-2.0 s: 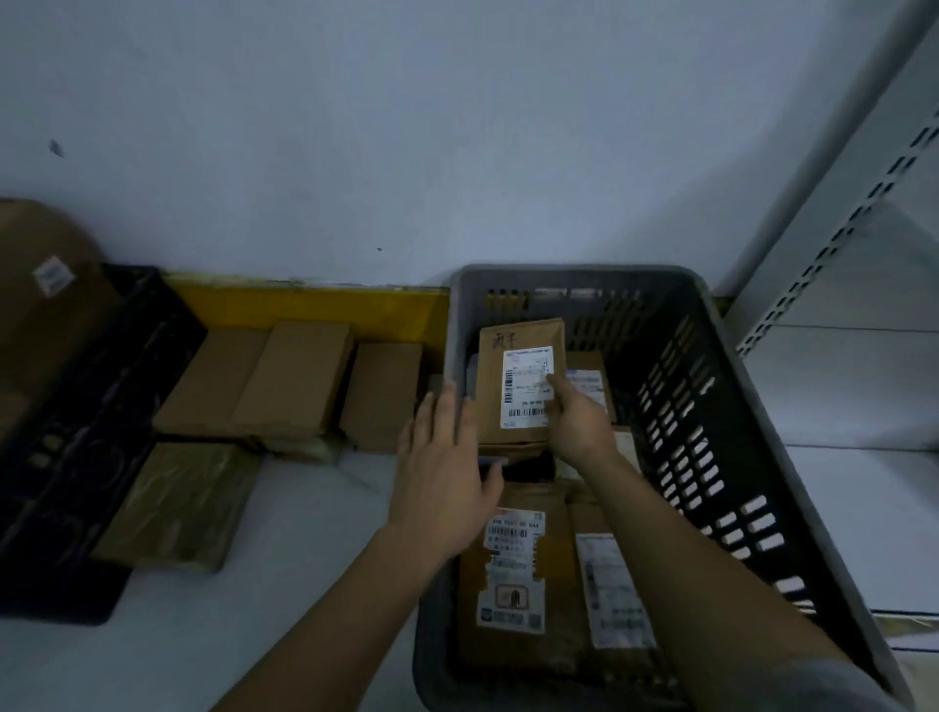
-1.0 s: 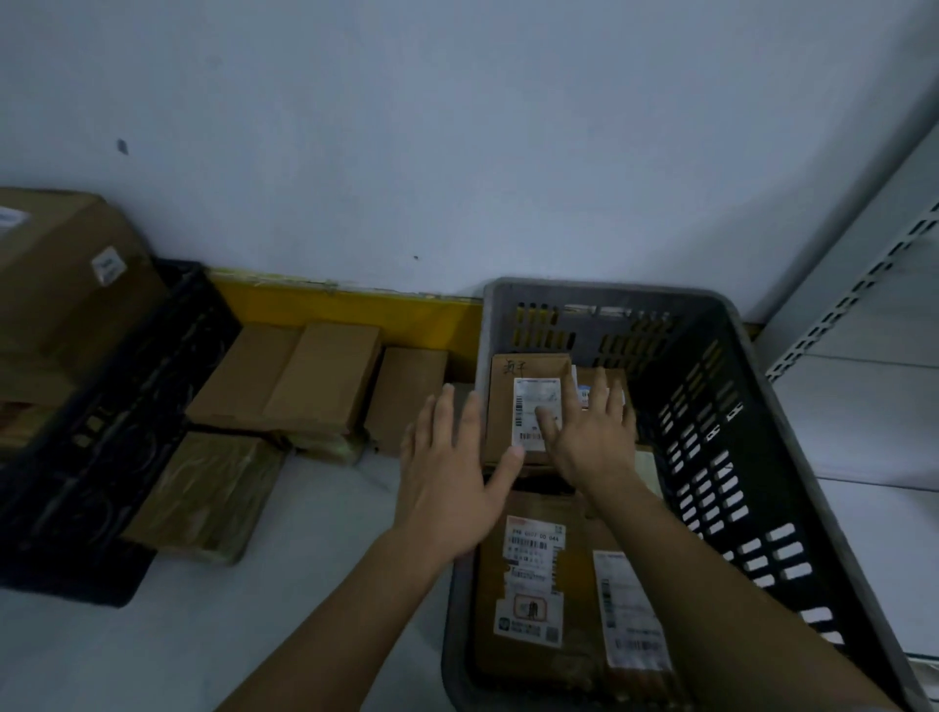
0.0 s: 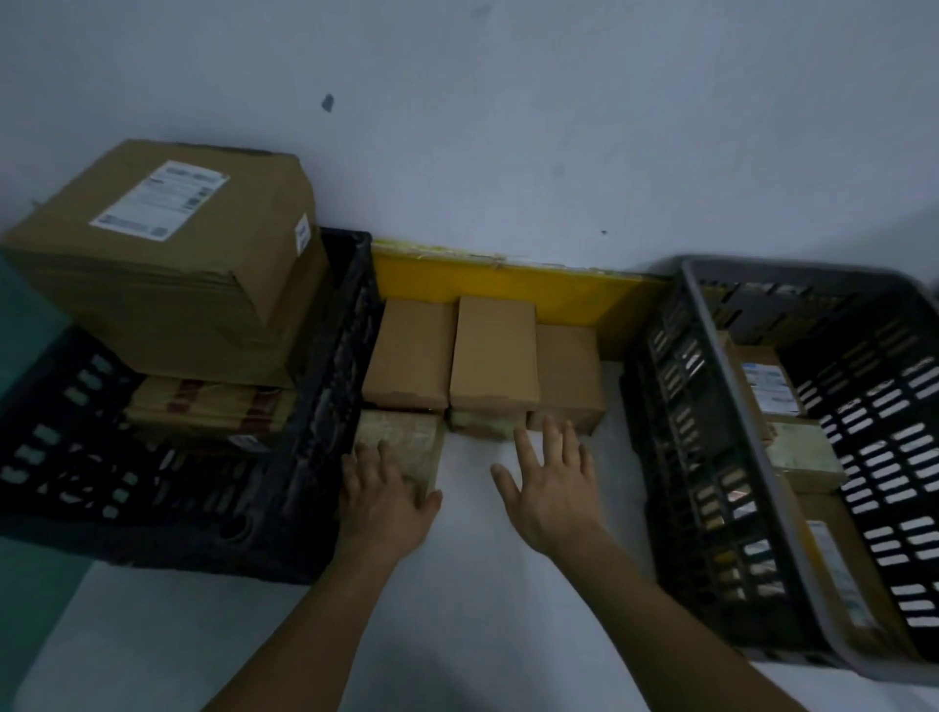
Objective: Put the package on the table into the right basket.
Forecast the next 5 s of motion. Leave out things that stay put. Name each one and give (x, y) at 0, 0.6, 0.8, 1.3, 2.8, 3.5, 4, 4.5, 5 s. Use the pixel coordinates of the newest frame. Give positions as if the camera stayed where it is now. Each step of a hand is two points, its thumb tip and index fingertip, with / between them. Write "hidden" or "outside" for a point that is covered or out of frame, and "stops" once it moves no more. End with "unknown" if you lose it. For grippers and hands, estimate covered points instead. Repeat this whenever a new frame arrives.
package wrapped in yellow-green tape: (398, 452) (413, 462) (422, 475) (501, 425) outside (734, 343) (709, 347) (747, 346) (747, 346)
left hand: (440, 489)/(379, 442) (441, 512)/(402, 457) (439, 516)/(394, 461) (467, 467)/(465, 426) (773, 414)/(703, 339) (763, 422)/(707, 355) (747, 420)/(697, 357) (660, 402)/(603, 351) (542, 418)/(499, 368)
right hand: (497, 464)/(524, 425) (499, 484)/(522, 451) (495, 484)/(521, 450) (516, 467)/(543, 411) outside (760, 354)/(762, 346) (733, 354)/(750, 348) (746, 327)/(760, 293) (583, 399)/(611, 363)

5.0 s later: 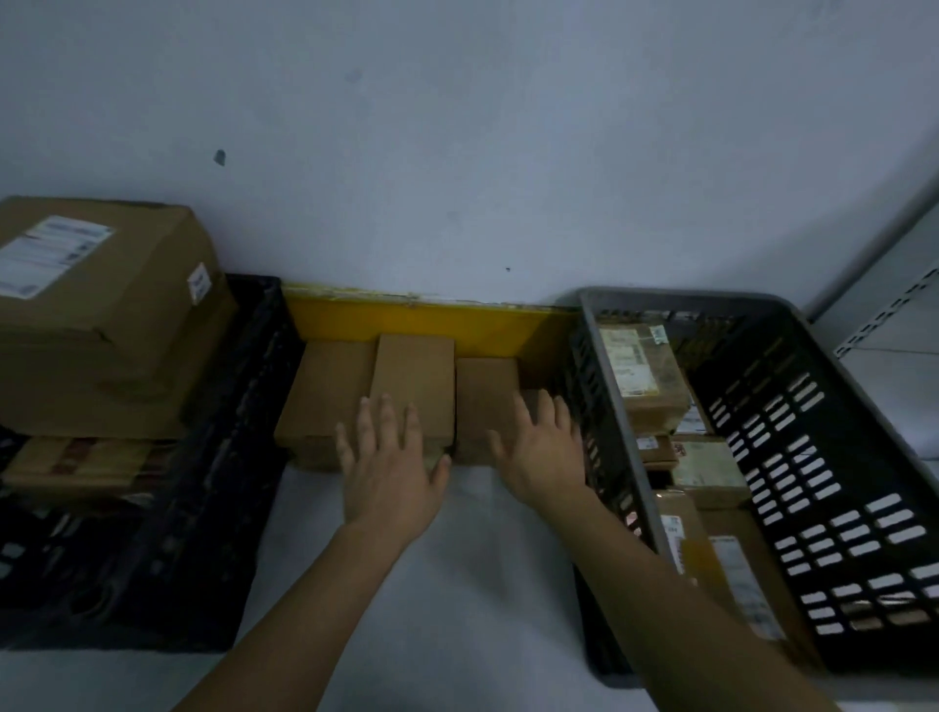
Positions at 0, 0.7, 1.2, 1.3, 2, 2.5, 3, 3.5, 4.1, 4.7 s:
cardboard box with blue-marked label: (486, 405) (490, 402) (511, 435) (509, 428) (479, 383) (477, 395) (491, 416) (501, 413) (685, 444) (763, 382)
left hand: (447, 453)/(407, 405) (429, 452)/(398, 411) (444, 444)/(415, 406) (453, 443)/(422, 403) (448, 389)/(453, 390) (479, 412)/(441, 346) (461, 411)/(463, 382) (468, 418)/(463, 354) (644, 424)/(645, 386) (691, 429)/(638, 367)
right hand: (491, 431)/(521, 393) (454, 446)/(494, 426) (472, 475)/(527, 441) (470, 478)/(526, 439) (511, 453)/(578, 402) (462, 480)/(531, 398) (505, 475)/(552, 411) (558, 464)/(577, 416) (730, 483)/(754, 433) (798, 393)/(800, 375)

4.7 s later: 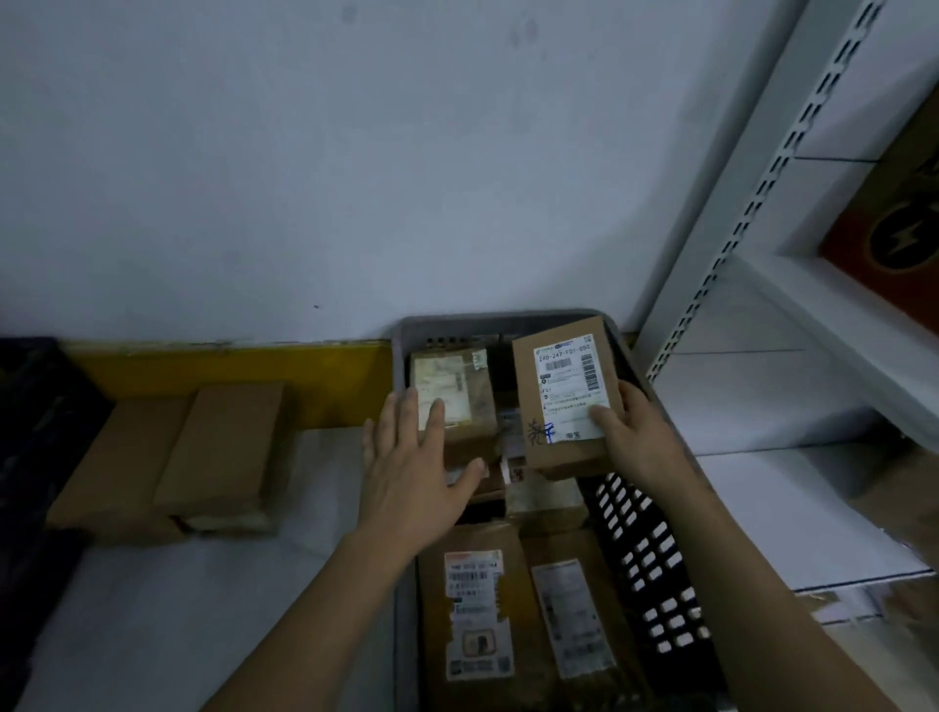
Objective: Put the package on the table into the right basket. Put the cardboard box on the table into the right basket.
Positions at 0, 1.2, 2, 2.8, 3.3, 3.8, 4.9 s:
cardboard box with blue-marked label: (569, 396) (539, 401) (548, 404) stops
flat cardboard box with barcode label: (225, 448) (225, 448) (225, 448) (243, 441) (183, 454) (133, 494) (334, 511)
left hand: (480, 458)/(436, 398) (443, 440)/(399, 405) (156, 561)/(116, 508) (120, 558)/(83, 510) (99, 485)/(136, 472) (85, 508)/(72, 463) (273, 466)/(289, 462)
right hand: (592, 405)/(603, 385) (521, 394)/(536, 365) (212, 529)/(274, 462) (170, 513)/(247, 459) (198, 483)/(195, 462) (139, 562)/(205, 509) (357, 558)/(409, 479)

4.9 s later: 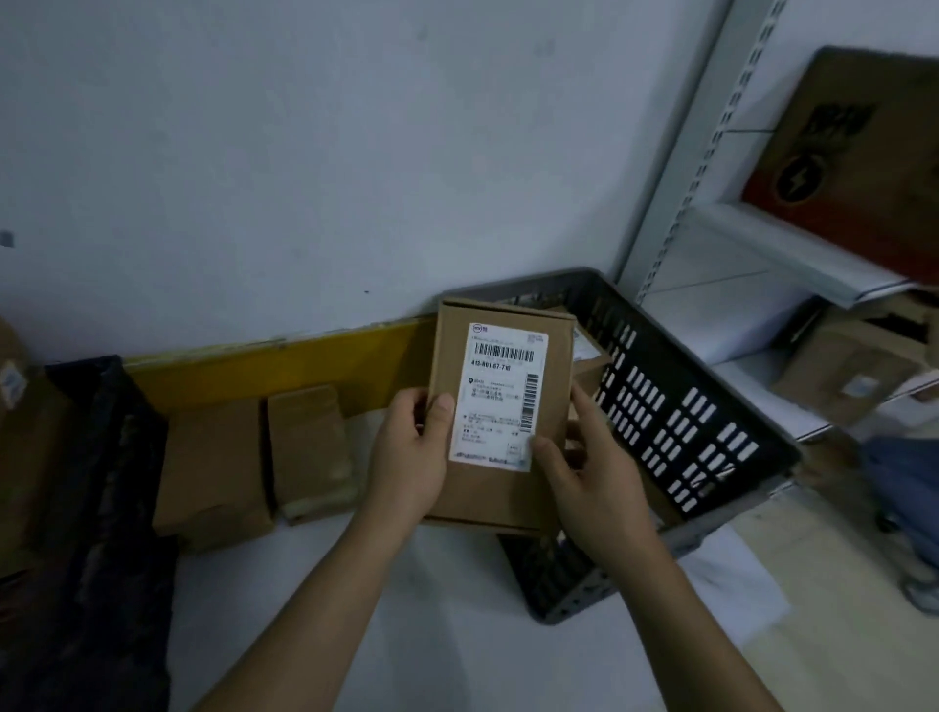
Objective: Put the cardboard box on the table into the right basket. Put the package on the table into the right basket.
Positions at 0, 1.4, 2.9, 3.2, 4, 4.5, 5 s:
flat cardboard box with barcode label: (499, 417) (642, 475) (633, 488) stops
tape-wrapped package with red-stamped label: (311, 451) (311, 451) (311, 451) (311, 451) (320, 433) (351, 414) (332, 408)
left hand: (441, 395)/(439, 397) (601, 426)/(550, 391) (418, 453)/(369, 425) (317, 491)/(267, 454) (266, 508)/(230, 473) (326, 446)/(282, 421) (365, 406)/(267, 371)
right hand: (535, 439)/(566, 372) (655, 473)/(626, 418) (492, 415)/(491, 371) (356, 468)/(380, 421) (282, 503)/(336, 438) (325, 502)/(372, 426) (342, 521)/(352, 456)

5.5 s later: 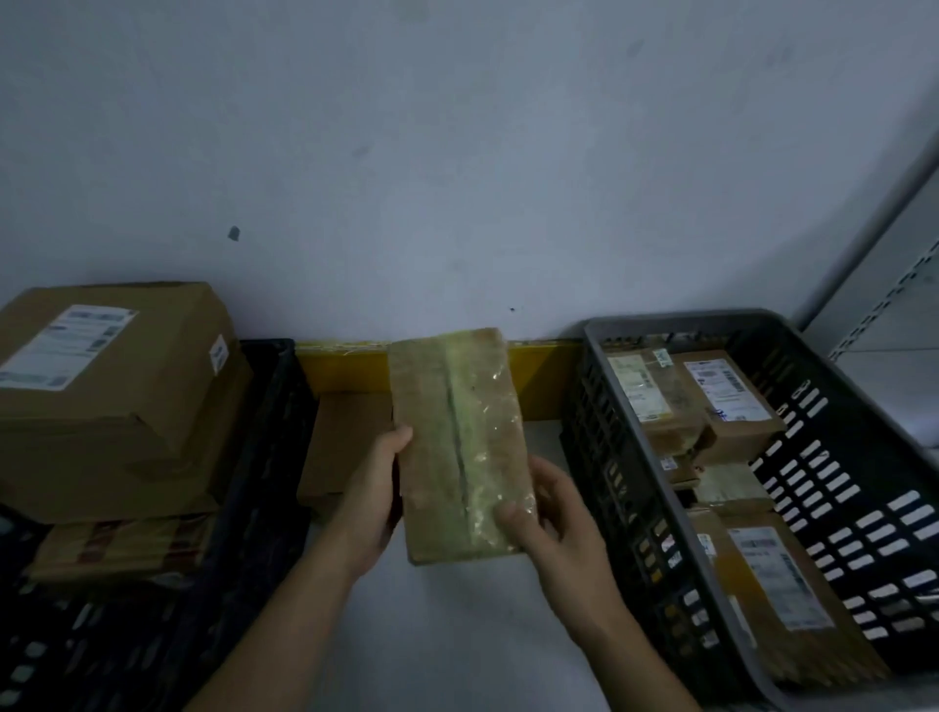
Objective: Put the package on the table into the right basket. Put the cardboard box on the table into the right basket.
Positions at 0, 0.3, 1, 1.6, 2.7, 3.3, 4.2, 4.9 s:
tape-wrapped package with red-stamped label: (462, 445) (484, 436) (693, 420) (830, 484) (799, 563) (788, 565) stops
left hand: (416, 430)/(434, 425) (472, 439)/(419, 387) (611, 427)/(567, 379) (772, 533)/(700, 457) (760, 533)/(688, 464) (738, 510)/(668, 447) (388, 558)/(339, 508) (400, 484)/(345, 463)
right hand: (496, 517)/(516, 458) (459, 541)/(536, 448) (660, 502)/(755, 411) (831, 535)/(887, 453) (822, 633)/(813, 524) (802, 544)/(809, 474) (422, 561)/(452, 494) (433, 524)/(458, 481)

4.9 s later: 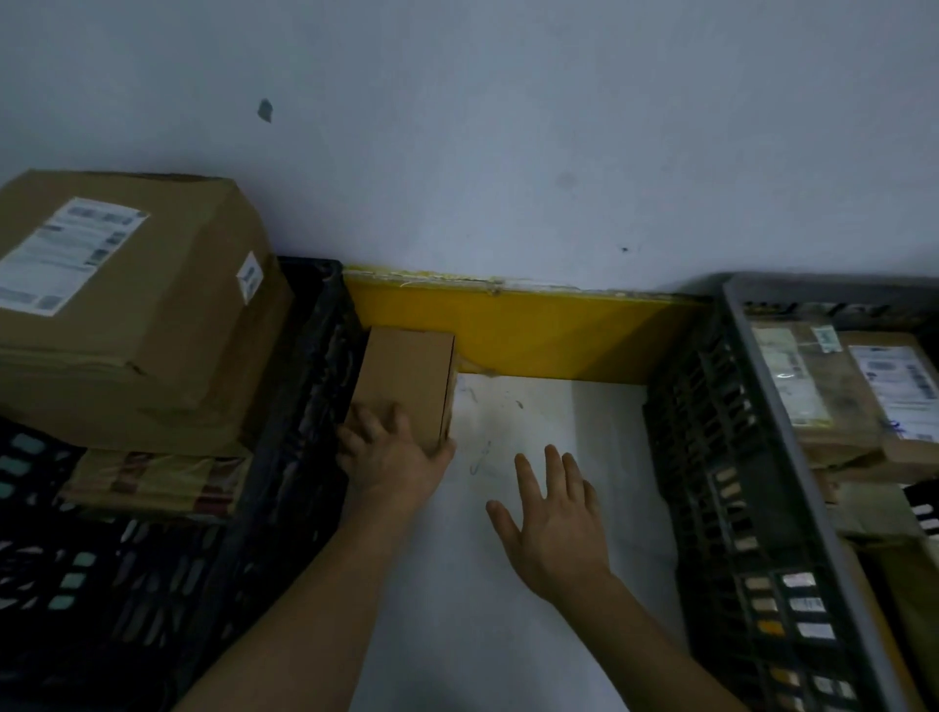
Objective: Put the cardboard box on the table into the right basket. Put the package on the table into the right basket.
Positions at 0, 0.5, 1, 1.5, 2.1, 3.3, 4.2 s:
flat cardboard box with red stamp and sticker: (403, 388) (454, 372) (512, 407) (689, 434) outside (813, 629) (882, 616)
left hand: (455, 443)/(395, 409) (437, 433)/(433, 409) (431, 451)/(452, 441) (598, 462)/(601, 419) (913, 634)/(793, 486) (880, 621)/(781, 505) (470, 487)/(415, 429)
right hand: (490, 502)/(523, 452) (486, 457)/(518, 421) (539, 464)/(591, 404) (733, 494)/(803, 407) outside (858, 697)/(811, 573) (523, 495)/(557, 425)

